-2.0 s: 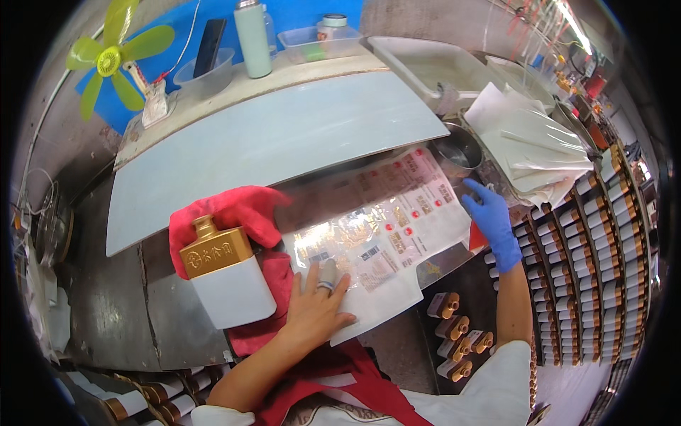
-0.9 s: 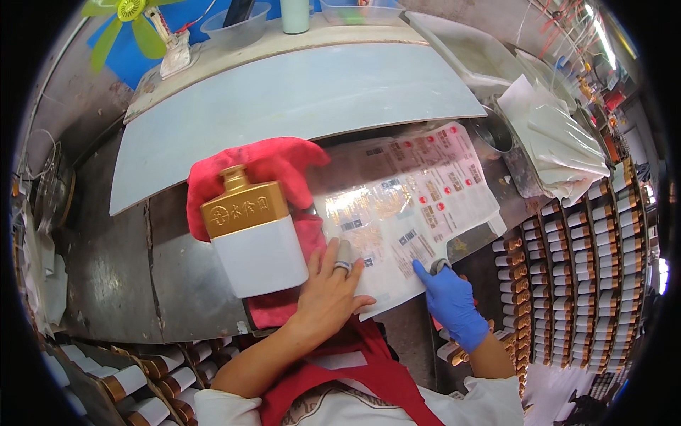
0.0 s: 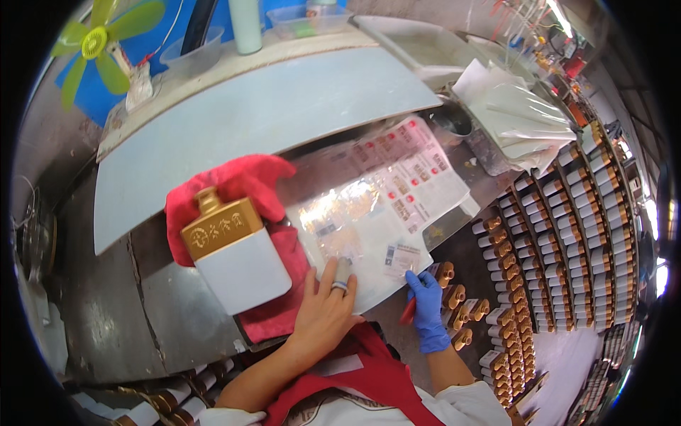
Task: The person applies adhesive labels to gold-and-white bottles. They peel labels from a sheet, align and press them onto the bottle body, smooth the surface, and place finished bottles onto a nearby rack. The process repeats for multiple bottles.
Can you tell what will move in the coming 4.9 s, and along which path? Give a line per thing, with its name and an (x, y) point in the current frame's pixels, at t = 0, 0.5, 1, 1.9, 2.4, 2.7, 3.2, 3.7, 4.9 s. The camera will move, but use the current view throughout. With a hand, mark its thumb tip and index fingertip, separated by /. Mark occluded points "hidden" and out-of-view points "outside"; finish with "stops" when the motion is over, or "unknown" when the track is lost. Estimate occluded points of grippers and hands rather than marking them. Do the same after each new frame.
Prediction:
clear printed barcode label: (402, 260) (401, 261) (444, 259) (402, 253) (319, 313) (244, 284) (246, 274) (251, 273) (254, 273)
red plastic squeegee: (409, 311) (413, 312) (459, 305) (429, 282) (385, 336) (308, 300) (308, 287) (309, 303) (304, 294)
left hand: (361, 319)/(354, 278) (360, 319)/(351, 280) (363, 321)/(355, 279) (355, 314)/(354, 306) (289, 337)/(250, 306) (278, 330)/(207, 263) (242, 281)/(193, 243) (245, 280)/(195, 241) (230, 271)/(198, 237)
right hand: (408, 274)/(409, 279) (406, 278)/(407, 283) (458, 266)/(459, 265) (418, 247)/(422, 242) (346, 305)/(348, 297) (260, 264)/(270, 258) (273, 249)/(278, 222) (267, 278)/(277, 229) (261, 261)/(280, 215)

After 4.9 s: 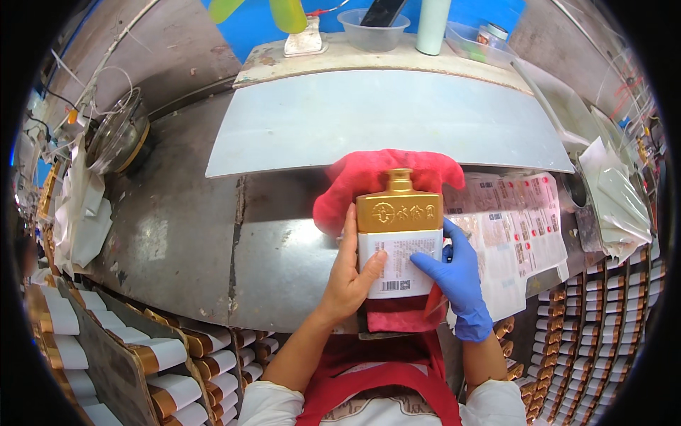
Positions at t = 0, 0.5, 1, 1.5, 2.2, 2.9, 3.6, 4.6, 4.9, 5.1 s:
red plastic squeegee: (434, 299) (453, 300) (429, 301) (431, 301) (431, 304) (439, 298) (476, 265) (390, 307) (425, 280) (425, 305)
left hand: (382, 255)/(353, 208) (344, 240)/(342, 208) (383, 249)/(352, 201) (388, 248)/(353, 201) (386, 248)/(352, 202) (398, 267)/(349, 204) (379, 248)/(350, 201) (355, 237)/(355, 205) (367, 288)/(339, 227) (385, 313)/(349, 242)
right hand: (411, 256)/(435, 219) (454, 248)/(446, 233) (413, 259)/(437, 219) (413, 253)/(435, 220) (418, 248)/(436, 219) (421, 254)/(438, 219) (493, 249)/(477, 241) (409, 322)/(396, 319) (437, 301)/(431, 304) (440, 315)/(435, 314)

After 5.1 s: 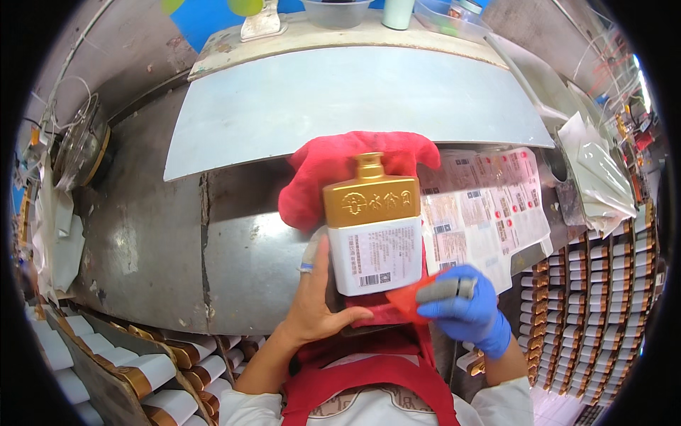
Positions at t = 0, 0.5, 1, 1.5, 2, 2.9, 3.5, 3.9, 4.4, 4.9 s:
gold-and-white bottle: (375, 227) (377, 226) (380, 225) (381, 233) (374, 237) (372, 234) (379, 234) (375, 221) (369, 221) (358, 227)
red plastic squeegee: (409, 297) (379, 293) (393, 240) (466, 292) hidden hidden hidden hidden (529, 217) (521, 194)
left hand: (367, 307)/(321, 235) (362, 278)/(341, 232) (363, 276)/(343, 234) (399, 289)/(395, 248) (379, 283)/(376, 248) (368, 290)/(389, 286) (387, 286)/(365, 232) (376, 269)/(361, 217) (372, 270)/(352, 221) (361, 277)/(338, 228)
right hand: (426, 305)/(421, 307) (392, 320)/(383, 318) (408, 262)/(402, 260) (467, 259)/(462, 256) (414, 276)/(419, 240) (413, 282)/(416, 241) (412, 272)/(419, 229) (408, 256)/(415, 214) (532, 193)/(542, 192) (529, 174)/(532, 175)

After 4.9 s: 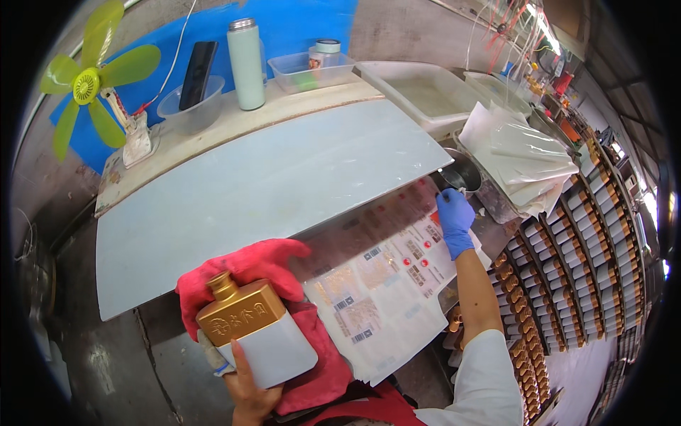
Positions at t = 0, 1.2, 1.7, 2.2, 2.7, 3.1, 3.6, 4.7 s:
red plastic squeegee: (436, 218) (338, 392) (300, 327) (291, 311) (290, 307) (285, 312) (290, 308) (289, 308)
thin clear decal strip: hidden (267, 376) (236, 305) (236, 294) stops
left hand: (279, 368)/(232, 341) (259, 382)/(255, 375) (226, 313)/(220, 309) (220, 298)/(216, 297) stops
right hand: (438, 195)/(443, 194) (280, 380)/(279, 367) (251, 302)/(252, 292) (248, 286)/(255, 280) (248, 282)/(254, 276) (244, 290)/(251, 286) (248, 284)/(255, 283) (248, 285)/(254, 281)

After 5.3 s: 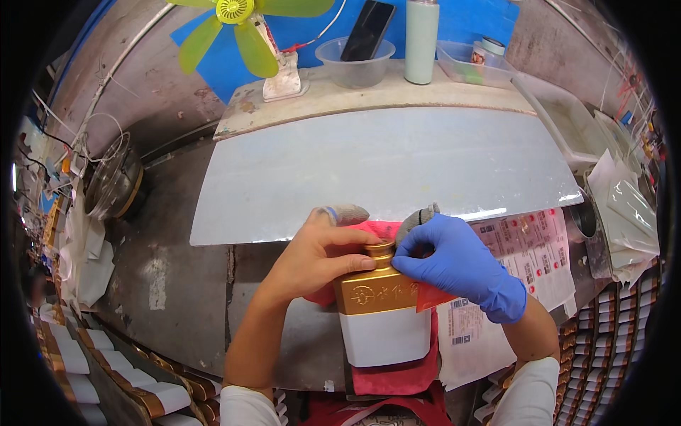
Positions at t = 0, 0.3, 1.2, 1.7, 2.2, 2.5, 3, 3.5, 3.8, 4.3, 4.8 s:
red plastic squeegee: (431, 297) (430, 297) (406, 360) (406, 362) hidden hidden hidden (476, 286) (444, 260) (446, 260) (440, 261)
left hand: (370, 265)/(374, 240) (372, 266)/(375, 242) (374, 263)/(377, 239) (373, 265)/(377, 242) (366, 264)/(375, 241) (360, 266)/(374, 231) (394, 362)/(388, 341) (353, 303)/(342, 271) (369, 261)/(376, 232) (366, 268)/(378, 241) (364, 267)/(375, 245)
right hand: (403, 260)/(404, 259) (403, 260)/(405, 259) (408, 307)/(387, 256) (403, 296)/(393, 243) (412, 298)/(407, 236) (420, 279)/(407, 225) (406, 297)/(354, 264) (440, 247)/(430, 216) (403, 258)/(397, 206) (398, 259)/(396, 214) (393, 259)/(396, 217)

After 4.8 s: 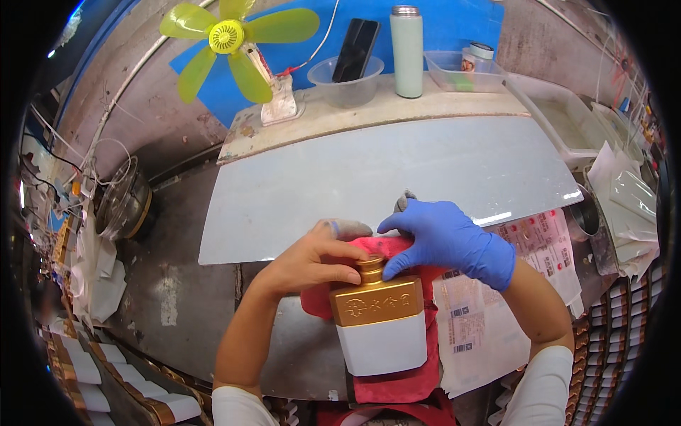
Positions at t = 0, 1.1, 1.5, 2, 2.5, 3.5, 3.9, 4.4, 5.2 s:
red plastic squeegee: (434, 273) (435, 271) (438, 271) (441, 270) (445, 268) (460, 279) (461, 287) (454, 323) hidden
left hand: (359, 281)/(369, 260) (358, 281)/(367, 261) (357, 282)/(366, 262) (356, 284)/(365, 262) (353, 283)/(362, 262) (373, 244)/(369, 264) (364, 251)/(366, 260) (371, 330)/(354, 283) (336, 267)/(346, 273)
right hand: (386, 272)/(390, 232) (383, 267)/(387, 232) (381, 272)/(386, 231) (382, 273)/(384, 232) (386, 257)/(389, 231) (425, 239)/(421, 219) (424, 251)/(423, 237) (422, 269)/(410, 243) (426, 352)/(416, 330)

